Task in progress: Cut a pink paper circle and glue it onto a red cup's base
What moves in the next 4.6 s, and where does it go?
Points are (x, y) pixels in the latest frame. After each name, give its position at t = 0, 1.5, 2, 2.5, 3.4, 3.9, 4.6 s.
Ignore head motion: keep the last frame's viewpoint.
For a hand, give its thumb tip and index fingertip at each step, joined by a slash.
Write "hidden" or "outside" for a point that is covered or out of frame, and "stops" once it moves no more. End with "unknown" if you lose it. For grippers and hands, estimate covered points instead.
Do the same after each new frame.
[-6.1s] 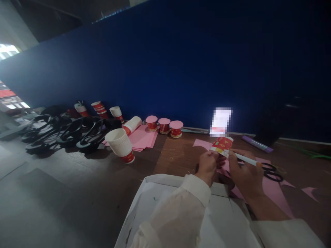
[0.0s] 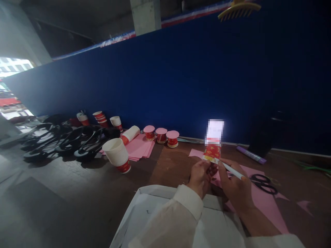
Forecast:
white marker with orange end: (230, 169) (232, 169) (233, 170) (234, 169) (230, 168) (230, 168) (232, 154)
left hand: (211, 158)/(210, 161) (213, 159)/(211, 162) (213, 160)/(211, 162) (213, 160)/(212, 163) (221, 161)/(218, 167) (221, 163)/(219, 167) unknown
right hand: (219, 163)/(218, 160) (222, 163)/(220, 162) (219, 164)/(218, 168) (223, 163)/(221, 163) (219, 163)/(219, 160) (219, 162)/(219, 160) (226, 151)/(224, 144)

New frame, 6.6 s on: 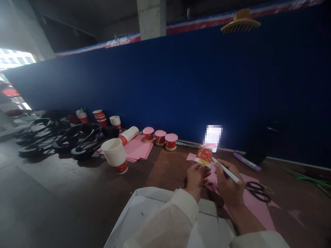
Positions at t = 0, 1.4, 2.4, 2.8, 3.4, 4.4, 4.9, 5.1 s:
white marker with orange end: (227, 171) (220, 172) (218, 172) (219, 172) (219, 170) (223, 170) stops
right hand: (217, 163)/(217, 160) (211, 164)/(210, 163) (209, 166)/(208, 164) (210, 166)/(210, 163) (210, 165)/(210, 163) (214, 164)/(213, 163) stops

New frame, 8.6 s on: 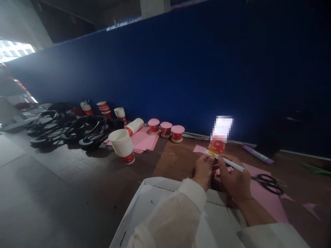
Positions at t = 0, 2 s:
left hand: (218, 153)/(215, 159) (209, 147)/(213, 147)

